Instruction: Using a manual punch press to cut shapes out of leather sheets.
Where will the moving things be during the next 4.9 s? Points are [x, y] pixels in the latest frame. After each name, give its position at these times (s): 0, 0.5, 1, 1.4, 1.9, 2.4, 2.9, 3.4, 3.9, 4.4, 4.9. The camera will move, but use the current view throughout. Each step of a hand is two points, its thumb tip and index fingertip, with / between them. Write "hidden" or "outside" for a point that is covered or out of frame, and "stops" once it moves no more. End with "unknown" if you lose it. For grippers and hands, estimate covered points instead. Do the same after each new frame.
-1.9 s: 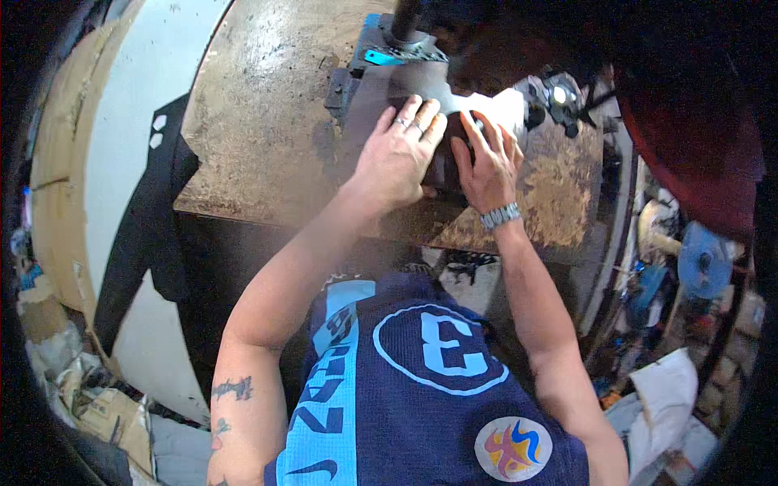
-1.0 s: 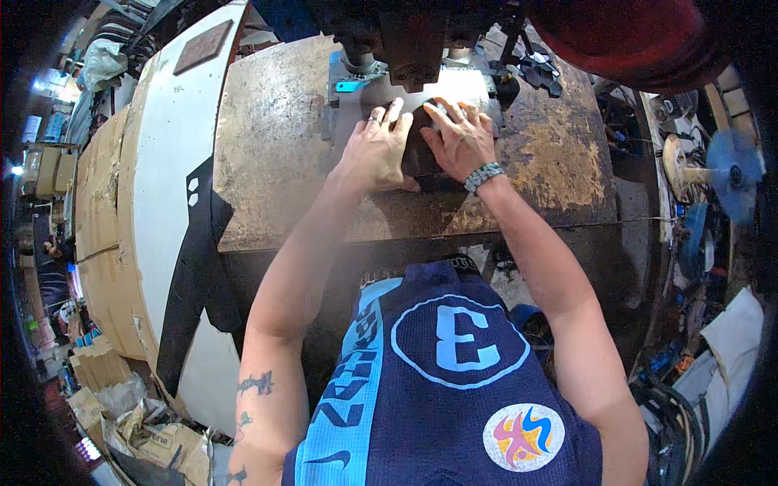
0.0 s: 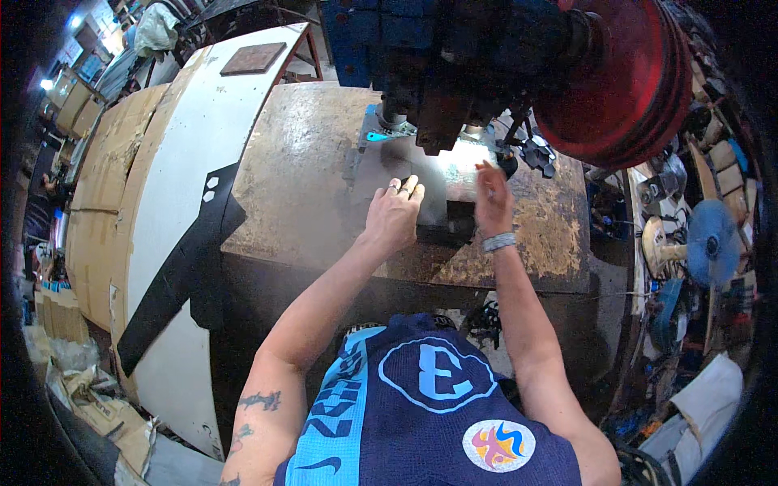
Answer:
left hand: [404, 221]/[417, 186] [403, 217]/[413, 185] [403, 221]/[411, 186] [403, 221]/[412, 187] [420, 236]/[413, 184] [411, 237]/[414, 180] [423, 221]/[410, 169] [425, 192]/[422, 166] [429, 193]/[423, 166] [422, 194]/[417, 159] [414, 194]/[410, 157]
right hand: [482, 176]/[483, 163] [522, 152]/[521, 140] [516, 142]/[503, 161] [510, 183]/[492, 200] [449, 186]/[445, 172] [441, 197]/[440, 179] [437, 187]/[434, 170] [448, 192]/[446, 175] [456, 198]/[456, 175] [459, 182]/[450, 164] [456, 192]/[440, 167]

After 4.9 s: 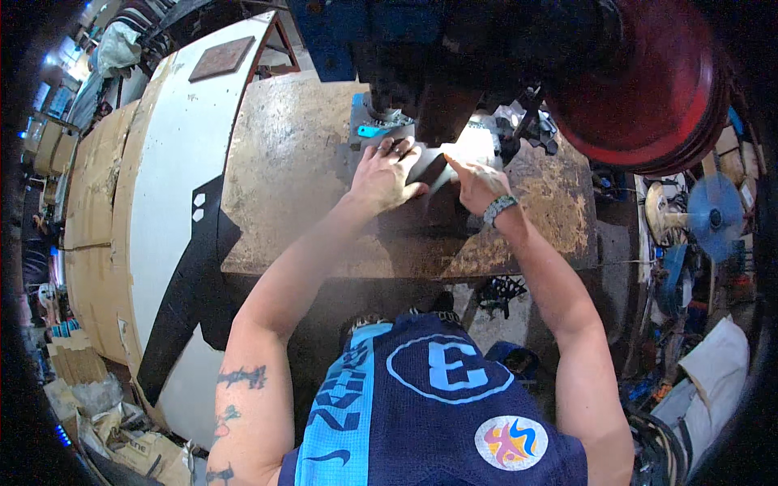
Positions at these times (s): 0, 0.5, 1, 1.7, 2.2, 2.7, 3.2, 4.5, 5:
brown square leather sheet: [411, 168] [413, 169] [416, 171] [420, 171] [423, 174] [410, 178] [409, 176] [404, 184] [404, 184]
black sheet with two hexagonal holes: [209, 264] [209, 264] [209, 264] [209, 264] [209, 264] [209, 264] [209, 264] [208, 250] [184, 274]
left hand: [423, 186]/[416, 146] [426, 185]/[417, 149] [428, 186]/[420, 155] [431, 187]/[426, 157] [438, 190]/[434, 159] [431, 192]/[425, 163] [428, 192]/[417, 167] [220, 237]/[204, 244] [193, 282]/[194, 250]
right hand: [467, 181]/[449, 155] [471, 182]/[455, 156] [476, 182]/[464, 160] [460, 190]/[444, 158] [475, 198]/[466, 179] [490, 243]/[495, 224] [488, 266]/[496, 249] [372, 320]/[369, 293] [276, 292]/[282, 251]

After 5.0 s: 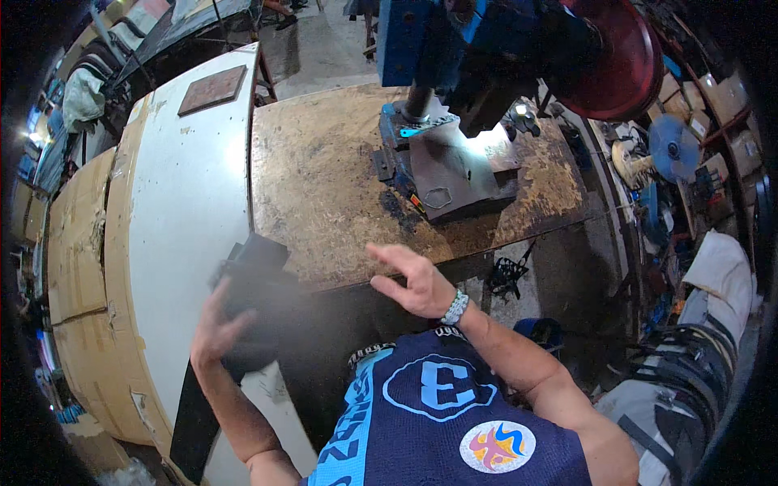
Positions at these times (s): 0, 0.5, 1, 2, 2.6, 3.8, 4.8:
brown square leather sheet: [452, 170] [452, 170] [452, 170] [452, 170] [445, 170] [516, 220] [503, 265]
black sheet with two hexagonal holes: [247, 304] [447, 266] [453, 175] [269, 258] [262, 258] stops
left hand: [252, 316]/[244, 280] [410, 262]/[397, 258] [415, 157]/[395, 152] [262, 223]/[248, 210] [415, 166]/[389, 171] [558, 240]/[555, 210] [464, 252]/[440, 246]
right hand: [375, 288]/[370, 247] [500, 251]/[479, 225] [489, 164]/[489, 147] [491, 178]/[491, 162] [475, 177]/[476, 160] [543, 220]/[518, 214] [519, 240]/[501, 228]

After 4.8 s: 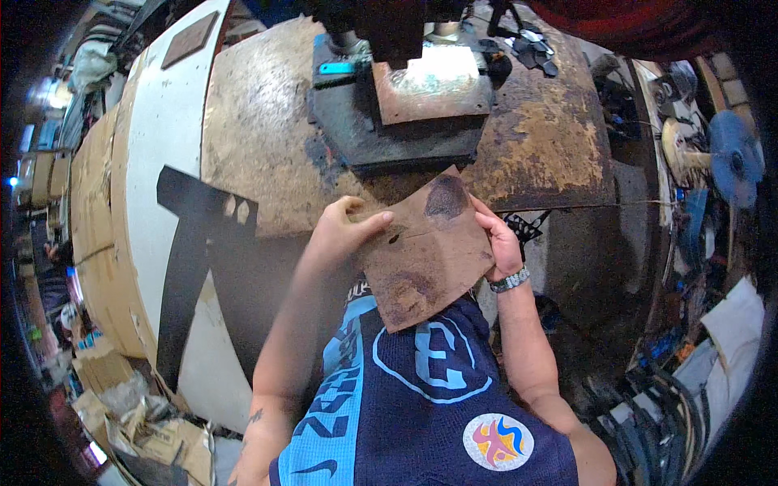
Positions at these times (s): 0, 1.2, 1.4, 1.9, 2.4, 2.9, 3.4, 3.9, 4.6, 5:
brown square leather sheet: [425, 249] [346, 232] [332, 227] [292, 222] [301, 217] [338, 209] [358, 209] [330, 196] [324, 197] [343, 187]
left hand: [383, 219]/[364, 205] [330, 201]/[312, 198] [320, 200]/[303, 199] [267, 219]/[257, 224] [266, 220]/[261, 216] [300, 196]/[289, 192] [313, 191]/[311, 192] [372, 268]/[363, 211] [292, 205]/[308, 189] [314, 181]/[320, 174]
right hand: [479, 215]/[460, 193] [384, 205]/[389, 165] [387, 180]/[385, 148] [409, 97]/[433, 68] [387, 110]/[418, 74] [423, 188]/[404, 186] [441, 190]/[423, 184] [408, 193]/[395, 180] [395, 186]/[394, 168] [409, 199]/[412, 181]

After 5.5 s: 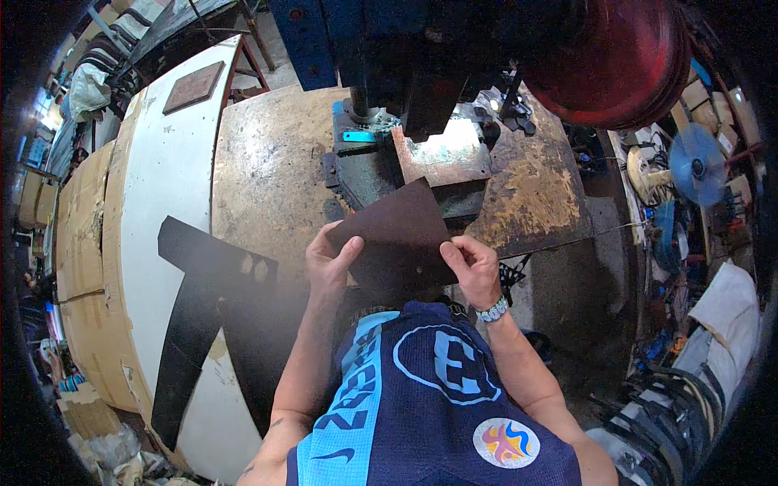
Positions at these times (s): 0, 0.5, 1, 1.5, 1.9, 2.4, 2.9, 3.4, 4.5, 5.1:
brown square leather sheet: [395, 241] [409, 255] [404, 238] [391, 203] [395, 204] [402, 202] [404, 203] [405, 211] [407, 214] [427, 252]
left hand: [358, 239]/[352, 224] [379, 238]/[374, 230] [383, 209]/[373, 207] [375, 170]/[367, 167] [376, 174]/[361, 170] [380, 173]/[359, 170] [384, 175]/[365, 173] [382, 182]/[364, 177] [385, 184]/[362, 180] [389, 276]/[385, 264]
right hand: [441, 251]/[446, 244] [437, 228]/[450, 218] [440, 200]/[445, 194] [432, 204]/[455, 175] [430, 198]/[440, 163] [410, 203]/[427, 167] [409, 199]/[431, 158] [414, 206]/[430, 168] [415, 206]/[424, 169] [440, 261]/[460, 225]

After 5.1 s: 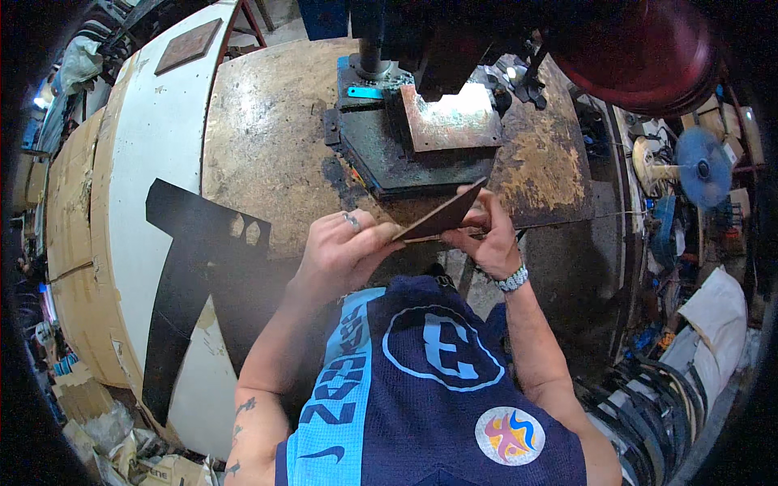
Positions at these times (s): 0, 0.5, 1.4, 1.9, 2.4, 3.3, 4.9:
brown square leather sheet: [435, 220] [441, 249] [414, 238] [363, 232] [350, 233] [393, 218] [406, 155]
left hand: [395, 244]/[393, 230] [446, 339]/[452, 293] [419, 305]/[397, 207] [384, 252]/[363, 211] [376, 243]/[355, 218] [374, 253]/[341, 213] [379, 131]/[370, 123]
right hand: [446, 230]/[469, 194] [495, 232]/[511, 213] [446, 257]/[458, 238] [468, 230]/[459, 197] [412, 279]/[426, 220] [462, 223]/[448, 215] [447, 152]/[448, 129]

